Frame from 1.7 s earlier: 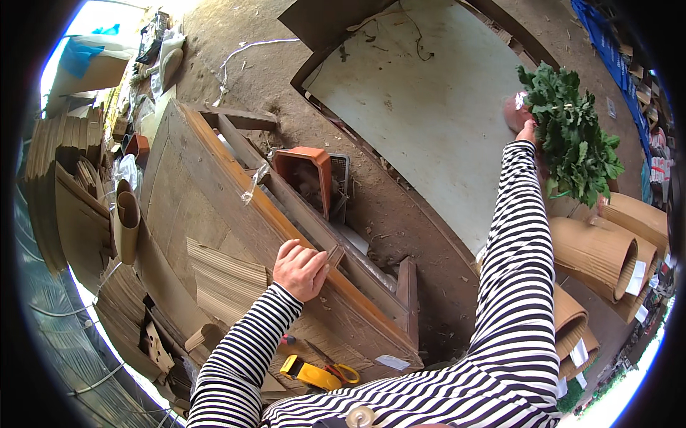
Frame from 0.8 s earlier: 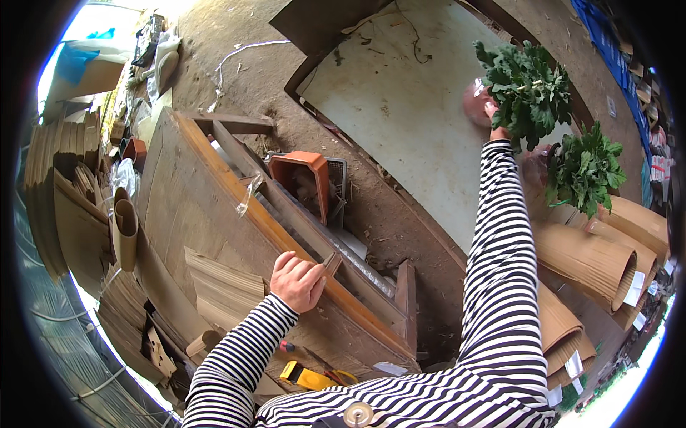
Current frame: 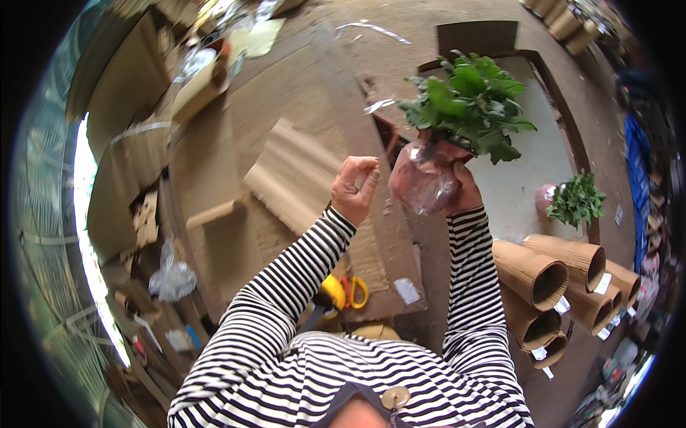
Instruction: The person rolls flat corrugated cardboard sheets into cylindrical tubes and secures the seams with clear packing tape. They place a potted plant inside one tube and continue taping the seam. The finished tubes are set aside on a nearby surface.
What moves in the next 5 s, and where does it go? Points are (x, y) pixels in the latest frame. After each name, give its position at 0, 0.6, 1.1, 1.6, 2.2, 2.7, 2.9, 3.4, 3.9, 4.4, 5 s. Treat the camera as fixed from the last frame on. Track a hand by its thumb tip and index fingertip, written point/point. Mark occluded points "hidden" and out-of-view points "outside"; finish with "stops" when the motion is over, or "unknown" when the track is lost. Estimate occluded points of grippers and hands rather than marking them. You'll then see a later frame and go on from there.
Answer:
potted plant in plastic-wrapped pot: (450, 134) (225, 269) (224, 284) (229, 267) (255, 271) (257, 265) (259, 262) (258, 267) (259, 274) (256, 283) (250, 283)
left hand: (375, 176)/(374, 162) (220, 285)/(248, 262) (218, 293)/(241, 286) (231, 290)/(246, 279) (277, 286)/(281, 279) (282, 272)/(282, 265) (286, 272)/(285, 264) (278, 280)/(283, 273) (275, 280)/(279, 274) (276, 287)/(279, 281) (269, 290)/(273, 284)
right hand: (458, 162)/(435, 146) (252, 305)/(247, 281) (251, 220)/(259, 203) (246, 293)/(243, 257) (267, 296)/(250, 256) (268, 290)/(252, 250) (272, 286)/(252, 250) (270, 294)/(253, 256) (273, 293)/(256, 255) (277, 296)/(257, 268) (269, 284)/(253, 270)

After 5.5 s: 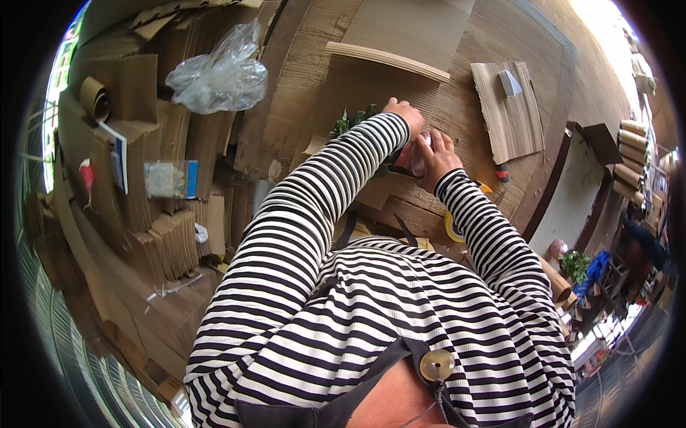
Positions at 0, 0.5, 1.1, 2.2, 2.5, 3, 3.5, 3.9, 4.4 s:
potted plant in plastic-wrapped pot: (405, 155) (411, 133) (415, 118) (436, 94) (447, 94) hidden hidden hidden hidden
short corrugated cardboard wrapping sheet: (375, 86) (375, 78) (373, 92) (361, 87) (383, 100) (386, 96) (378, 92) (385, 88) (369, 84)
left hand: (411, 138)/(412, 128) (419, 134)/(416, 119) (405, 134)/(410, 107) (412, 117)/(430, 84) (416, 79)/(399, 77) (390, 71)/(385, 74) (397, 65)/(381, 71) (415, 57)/(417, 47) (430, 63)/(427, 64)
right hand: (420, 181)/(420, 134) (427, 162)/(422, 119) (418, 155)/(427, 114) (431, 130)/(435, 88) (432, 114)/(435, 86) (434, 115)/(438, 68) (437, 113)/(439, 66) (439, 107)/(439, 64) (436, 113)/(438, 68)

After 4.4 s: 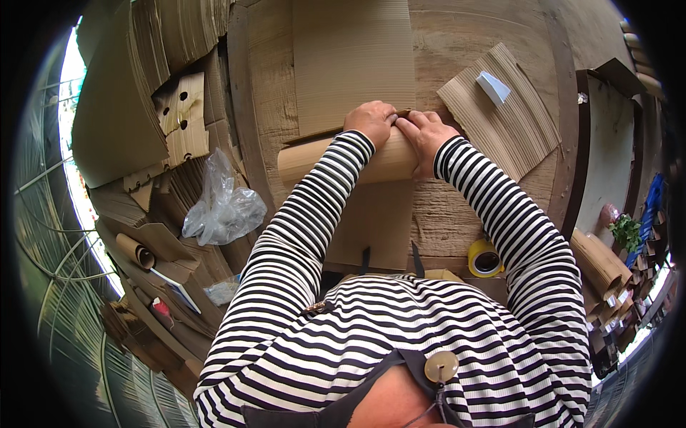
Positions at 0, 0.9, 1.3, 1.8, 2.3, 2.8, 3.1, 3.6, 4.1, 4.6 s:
potted plant in plastic-wrapped pot: hidden hidden (421, 137) (428, 184) (432, 195) (427, 194) (431, 194) (430, 195) (434, 195) (436, 191)
short corrugated cardboard wrapping sheet: (348, 157) (350, 167) (355, 157) (356, 194) (358, 207) (362, 207) (366, 222) (367, 224) (365, 223) (370, 216)
yellow tape dispenser: (486, 258) (486, 258) (486, 258) (486, 258) (486, 258) (486, 258) (486, 258) (486, 258) (491, 253) (447, 217)
left hand: (394, 115)/(392, 113) (397, 147)/(399, 137) (398, 145)/(389, 115) (407, 203)/(405, 172) (410, 217)/(411, 192) (408, 212)/(406, 187) (412, 214)/(404, 190) (409, 213)/(405, 193) (418, 212)/(415, 191) (429, 212)/(429, 194)
right hand: (419, 175)/(403, 118) (417, 184)/(417, 126) (427, 128)/(450, 97) (442, 181)/(423, 178) (430, 218)/(436, 162) (427, 223)/(447, 185) (507, 231)/(522, 218) (504, 211)/(521, 194) (501, 254)/(508, 231) (459, 216)/(461, 180)

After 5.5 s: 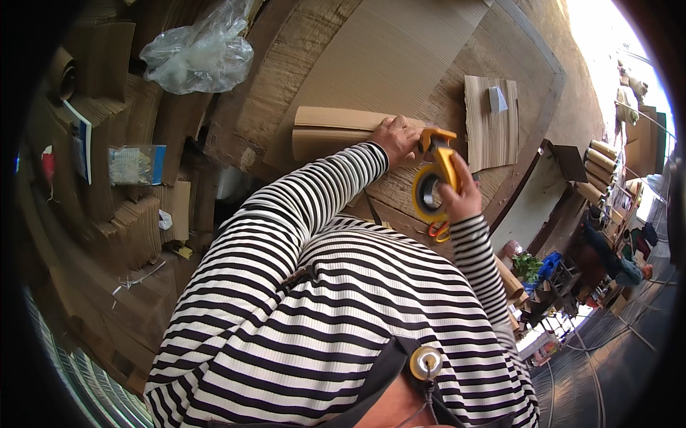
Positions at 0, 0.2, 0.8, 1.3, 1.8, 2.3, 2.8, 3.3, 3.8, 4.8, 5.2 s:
short corrugated cardboard wrapping sheet: (354, 133) (352, 133) (350, 131) (351, 131) (360, 140) (380, 121) (353, 143) (352, 125) (340, 138) (342, 139) (340, 146)
long corrugated cardboard strip: (391, 56) (391, 56) (391, 56) (391, 56) (391, 56) (391, 56) (391, 56) (401, 56) (403, 58) (415, 51) (414, 53)
yellow tape dispenser: (434, 179) (428, 186) (419, 217) (430, 208) (434, 219) stops
left hand: (409, 154)/(419, 137) (407, 151)/(421, 132) (405, 162)/(420, 117) (406, 163)/(424, 121) (331, 146)/(323, 119) (320, 123)/(335, 121) (292, 152)/(307, 141) (309, 173)/(314, 172) (323, 180)/(317, 177) (355, 173)/(356, 167) (354, 175)/(356, 165)
right hand: (440, 182)/(452, 152) (427, 202)/(443, 172) (416, 240)/(430, 209) (433, 213)/(457, 187) (411, 167)/(408, 120) (430, 166)/(442, 121) (404, 186)/(418, 137) (386, 175)/(401, 124) (378, 190)/(387, 139) (380, 187)/(379, 139) (378, 194)/(379, 148)

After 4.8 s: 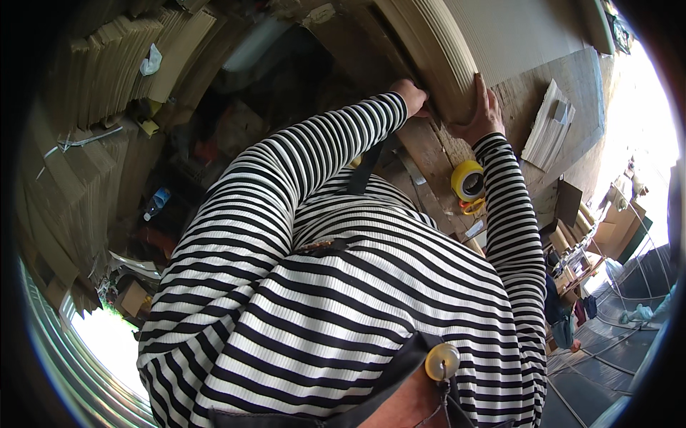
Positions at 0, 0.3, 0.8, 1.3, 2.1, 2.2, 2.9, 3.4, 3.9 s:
short corrugated cardboard wrapping sheet: (437, 53) (433, 59) (433, 52) (448, 67) (433, 68) (431, 70) (422, 71) (427, 48) (455, 35)
long corrugated cardboard strip: (514, 32) (512, 34) (507, 26) (515, 22) (506, 24) (505, 22) (498, 34) (489, 36) (502, 25)
left hand: (427, 95)/(426, 91) (423, 97)/(425, 90) (418, 102)/(419, 105) (436, 125)/(431, 106) (429, 120)/(422, 104) (431, 116)/(421, 105) (419, 121)/(417, 112) (430, 111)/(453, 92) (472, 90)/(496, 71)
right hand: (451, 121)/(478, 74) (446, 127)/(476, 82) (447, 131)/(478, 87) (451, 146)/(485, 110) (447, 135)/(473, 104) (446, 135)/(472, 107) (433, 138)/(467, 108) (453, 127)/(477, 86) (484, 99)/(488, 66)

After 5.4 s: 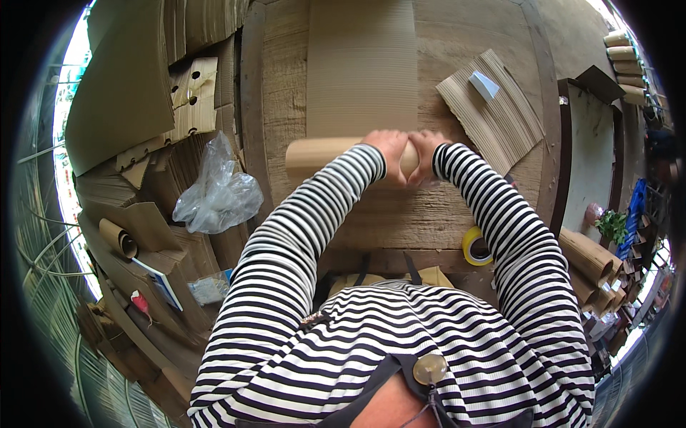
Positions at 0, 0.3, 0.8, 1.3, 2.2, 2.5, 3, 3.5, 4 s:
potted plant in plastic-wrapped pot: hidden hidden (419, 187) (429, 189) (430, 195) (430, 196) (428, 194) (430, 192) hidden
short corrugated cardboard wrapping sheet: (345, 157) (348, 189) (349, 185) (353, 191) (336, 192) (341, 190) (352, 191) (350, 193) (346, 192)
long corrugated cardboard strip: (362, 70) (362, 87) (364, 92) (356, 94) stops
red and black utility knife: (508, 184) (508, 184) (502, 179) (467, 199) (313, 168) (366, 167) (450, 171) (460, 175) (470, 178)
left hand: (401, 184)/(400, 144) (400, 211)/(398, 163) (397, 211)/(398, 160) (412, 208)/(407, 172) (409, 216)/(411, 193) (413, 210)/(412, 172) stops
right hand: (412, 190)/(411, 138) (408, 214)/(407, 163) (499, 186)/(508, 176) (482, 214)/(469, 199) (340, 166)/(320, 161) (389, 169)/(369, 157) (459, 163)/(449, 149) (397, 118)/(405, 114) (413, 205)/(409, 158)

